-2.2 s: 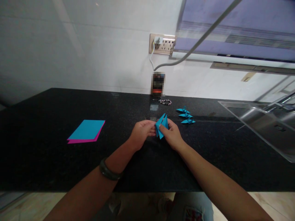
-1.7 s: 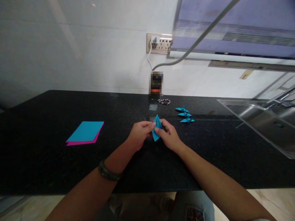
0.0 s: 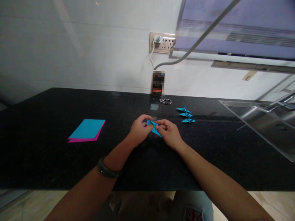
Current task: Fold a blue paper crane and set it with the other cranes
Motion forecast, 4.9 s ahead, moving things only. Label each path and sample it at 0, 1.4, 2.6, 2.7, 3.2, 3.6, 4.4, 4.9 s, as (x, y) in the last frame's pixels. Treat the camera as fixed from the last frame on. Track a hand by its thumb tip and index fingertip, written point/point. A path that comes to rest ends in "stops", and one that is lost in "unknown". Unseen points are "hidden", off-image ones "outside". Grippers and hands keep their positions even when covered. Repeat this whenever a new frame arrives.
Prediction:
partly folded blue origami paper: (154, 128) (153, 128) (152, 130) (153, 130) (151, 132) (150, 132) (157, 123) (157, 125)
left hand: (154, 126)/(153, 120) (152, 120)/(153, 123) (156, 124)/(155, 121) (156, 123)/(155, 121) (154, 122)/(154, 125) (148, 115)/(153, 121) (153, 118)/(153, 121) (155, 126)/(155, 123)
right hand: (156, 127)/(155, 124) (155, 127)/(156, 126) (155, 128)/(155, 128) (156, 127)/(155, 128) (154, 130)/(153, 130) (154, 130)/(154, 131) (161, 122)/(160, 123) (158, 125)/(161, 126)

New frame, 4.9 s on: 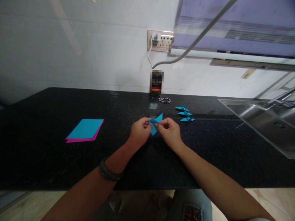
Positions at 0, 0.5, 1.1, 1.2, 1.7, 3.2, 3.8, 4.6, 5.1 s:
left hand: (153, 125)/(154, 122) (153, 124)/(155, 120) (152, 127)/(154, 120) (153, 127)/(154, 120) (154, 121)/(156, 121) (156, 124)/(156, 126) (156, 125)/(155, 128) stops
right hand: (157, 124)/(159, 125) (157, 123)/(159, 125) (156, 125)/(155, 126) (156, 124)/(156, 125) (160, 121)/(157, 124) (161, 122)/(157, 122) (162, 121)/(158, 124) (158, 123)/(157, 125) (161, 120)/(158, 124)

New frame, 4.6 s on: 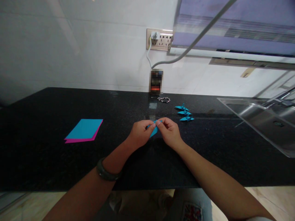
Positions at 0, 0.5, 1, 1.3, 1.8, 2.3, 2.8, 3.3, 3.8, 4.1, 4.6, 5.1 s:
partly folded blue origami paper: (154, 129) (154, 129) (150, 119) (150, 122) (152, 127) (149, 132) (151, 131) (148, 125) (155, 128) (154, 127) (155, 119) (153, 127)
left hand: (156, 125)/(156, 129) (156, 126)/(156, 128) (150, 118)/(149, 116) (151, 118)/(151, 119) (154, 123)/(155, 124) (149, 117)/(151, 125) (155, 123)/(152, 127) (149, 117)/(147, 124) (156, 125)/(154, 128) (154, 123)/(152, 127) (152, 121)/(150, 124) (157, 127)/(156, 129)
right hand: (158, 123)/(157, 125) (160, 120)/(158, 124) (159, 120)/(159, 123) (156, 122)/(157, 125) (155, 125)/(157, 127) (152, 129)/(155, 132) (152, 128)/(154, 132) (154, 128)/(155, 130) (152, 133)/(155, 135) (152, 133)/(154, 135) (162, 118)/(164, 122) (158, 122)/(159, 124)

